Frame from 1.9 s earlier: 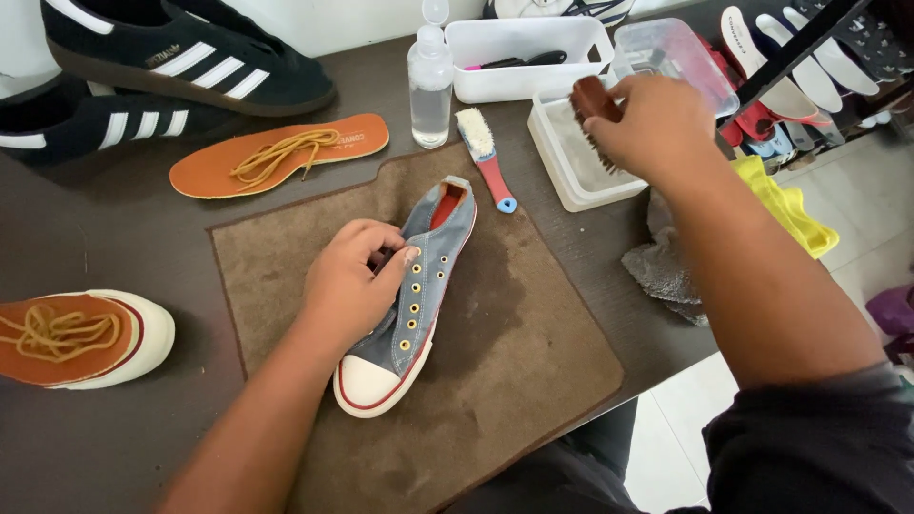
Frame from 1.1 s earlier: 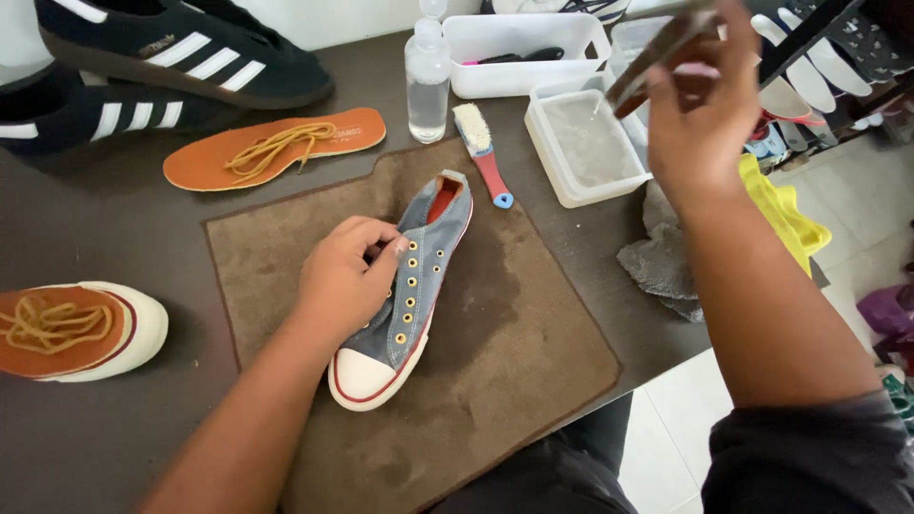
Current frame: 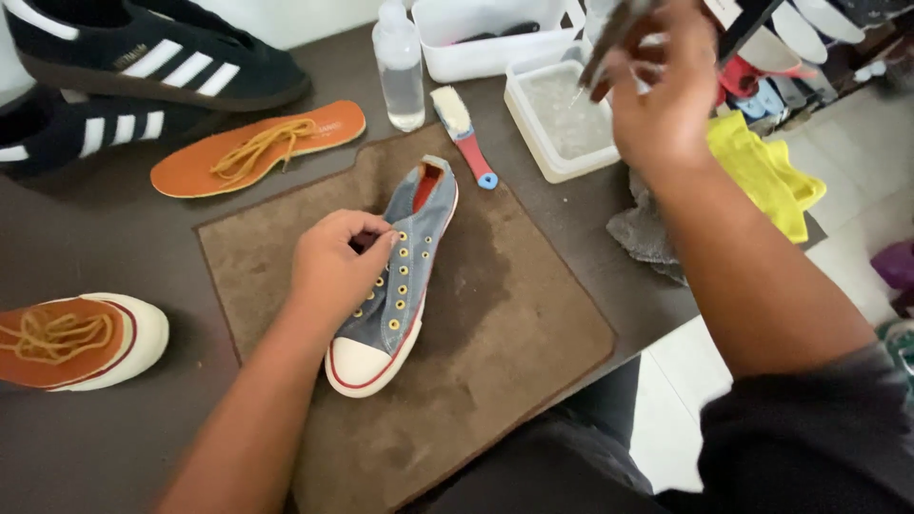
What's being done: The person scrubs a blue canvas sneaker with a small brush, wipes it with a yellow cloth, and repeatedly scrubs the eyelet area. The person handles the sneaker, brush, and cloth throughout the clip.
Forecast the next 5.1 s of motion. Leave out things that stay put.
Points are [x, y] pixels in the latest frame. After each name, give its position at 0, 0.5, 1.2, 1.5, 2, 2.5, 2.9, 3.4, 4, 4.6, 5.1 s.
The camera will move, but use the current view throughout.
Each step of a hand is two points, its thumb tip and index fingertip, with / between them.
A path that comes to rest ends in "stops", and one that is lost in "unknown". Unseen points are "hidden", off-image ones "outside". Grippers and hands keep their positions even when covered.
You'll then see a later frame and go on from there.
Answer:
blue canvas sneaker: [398, 277] [399, 275] [398, 274] [396, 276] [395, 276] [382, 288] [384, 285] [383, 285] [380, 278] [387, 279] [391, 285]
brown wooden scrub brush: [617, 46] [608, 72] [622, 55] [628, 51] [630, 56] [397, 266] [409, 239] [400, 249] [380, 299] [385, 311] [417, 235]
right hand: [621, 54]/[644, 17] [609, 79]/[636, 10] [637, 46]/[656, 14] [656, 36]/[668, 12] [676, 44]/[684, 15] [427, 265]/[400, 266] [429, 253]/[415, 233] [428, 239]/[388, 232] [416, 284]/[373, 305] [417, 300]/[373, 325] [454, 225]/[418, 244]

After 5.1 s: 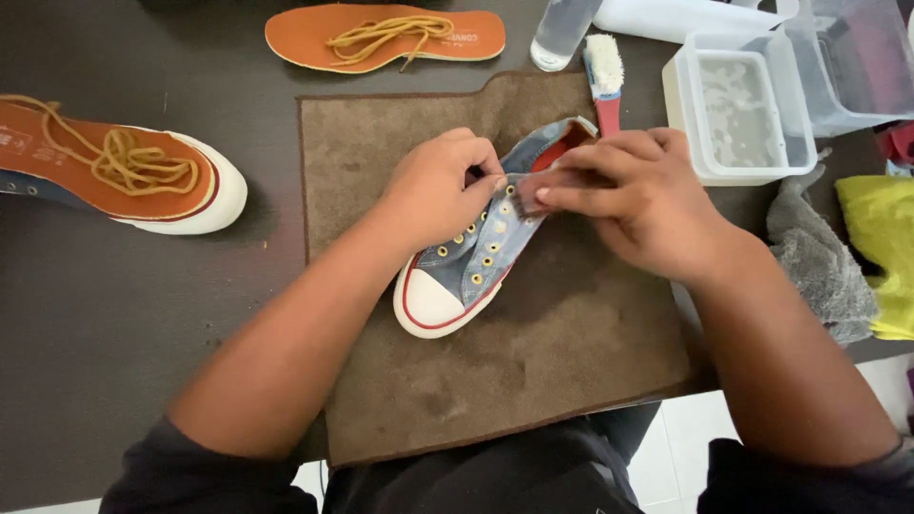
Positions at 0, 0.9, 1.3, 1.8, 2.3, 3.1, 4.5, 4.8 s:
brown wooden scrub brush: [547, 191] [496, 275] [516, 256] [567, 184] [544, 223] [584, 172] [535, 225] [514, 257]
right hand: [590, 195]/[547, 201] [520, 294]/[481, 289] [548, 274]/[503, 267] [579, 202]/[553, 193] [568, 241]/[539, 237] [626, 178]/[580, 182] [566, 213]/[530, 235] [548, 268]/[516, 263]

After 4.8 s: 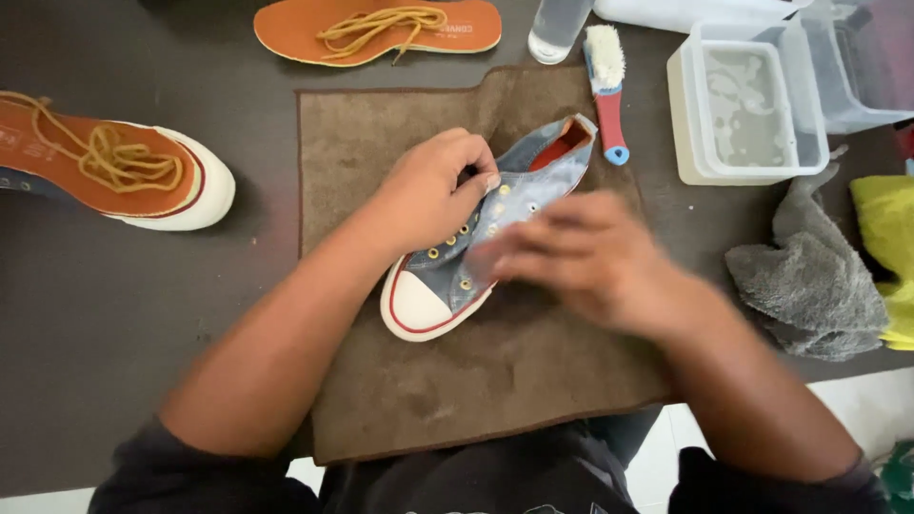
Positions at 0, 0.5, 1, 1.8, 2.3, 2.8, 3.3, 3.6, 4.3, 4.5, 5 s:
blue canvas sneaker: [484, 228] [482, 230] [487, 229] [485, 232] [483, 231] [466, 239] [481, 233] [474, 228] [480, 228] [490, 223] [481, 229]
brown wooden scrub brush: [497, 258] [527, 228] [480, 283] [534, 221] [567, 174] [492, 223] [552, 185] [508, 234] [513, 241] [490, 256] [520, 235]
right hand: [532, 269]/[499, 264] [559, 242]/[526, 236] [505, 311]/[474, 299] [554, 243]/[529, 239] [577, 199]/[551, 191] [523, 241]/[492, 239] [573, 207]/[549, 200] [543, 246]/[510, 244] [536, 260]/[506, 248] [497, 279]/[469, 261] [533, 257]/[508, 250]

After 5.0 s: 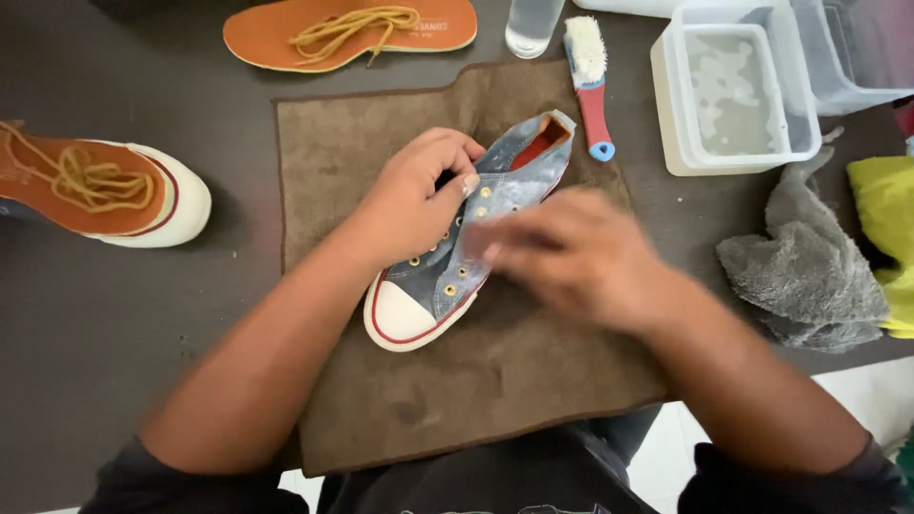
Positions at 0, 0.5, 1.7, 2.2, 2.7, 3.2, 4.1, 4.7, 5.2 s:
brown wooden scrub brush: [497, 240] [537, 166] [496, 241] [524, 219] [463, 284] [514, 245] [515, 188] [536, 210] [488, 238]
right hand: [511, 262]/[484, 256] [534, 190]/[525, 182] [507, 261]/[489, 260] [536, 242]/[527, 239] [473, 309]/[454, 310] [529, 269]/[521, 270] [518, 213]/[511, 214] [546, 235]/[540, 233] [491, 264]/[483, 262]

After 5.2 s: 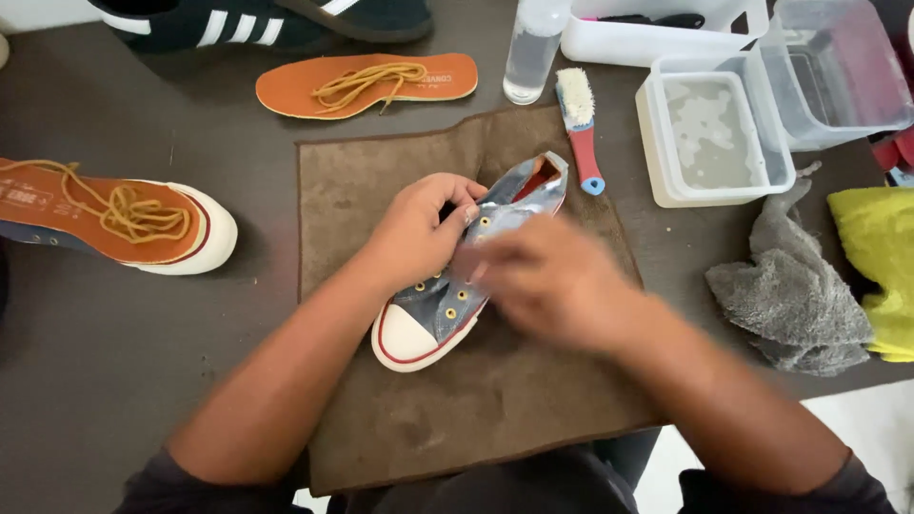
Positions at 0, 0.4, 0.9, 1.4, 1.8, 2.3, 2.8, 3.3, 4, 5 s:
brown wooden scrub brush: [486, 263] [464, 297] [505, 272] [482, 271] [452, 317] [490, 299] [539, 211] [506, 258] [499, 228] [515, 242]
right hand: [488, 286]/[481, 284] [469, 321]/[464, 320] [521, 297]/[510, 288] [481, 300]/[474, 293] [466, 350]/[454, 343] [506, 322]/[493, 320] [542, 240]/[534, 229] [511, 277]/[505, 277] [502, 252]/[495, 250] [522, 269]/[513, 262]

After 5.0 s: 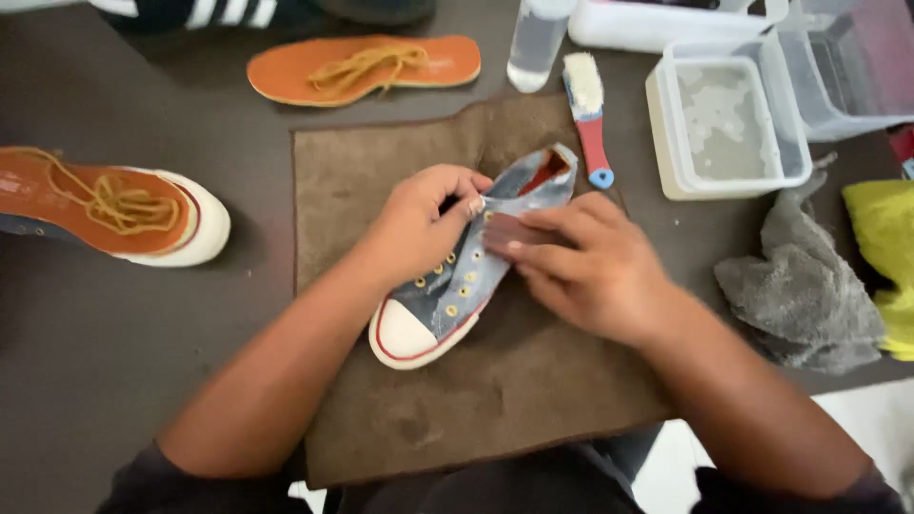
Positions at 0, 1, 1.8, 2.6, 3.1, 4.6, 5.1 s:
brown wooden scrub brush: [518, 237] [523, 260] [543, 234] [591, 263] [591, 272] [591, 272] hidden
yellow cloth: [885, 263] [885, 263] [885, 263] [885, 263] [885, 263] [679, 172] [553, 174]
left hand: [475, 200]/[473, 211] [467, 202]/[464, 212] [466, 199]/[469, 209] [466, 196]/[468, 209] [475, 198]/[471, 206] [458, 197]/[464, 200] [450, 193]/[455, 206]
right hand: [524, 264]/[516, 257] [536, 287]/[527, 279] [551, 261]/[548, 248] [616, 248]/[615, 245] [750, 253]/[740, 243] [712, 158]/[758, 97] [524, 199]/[533, 172]

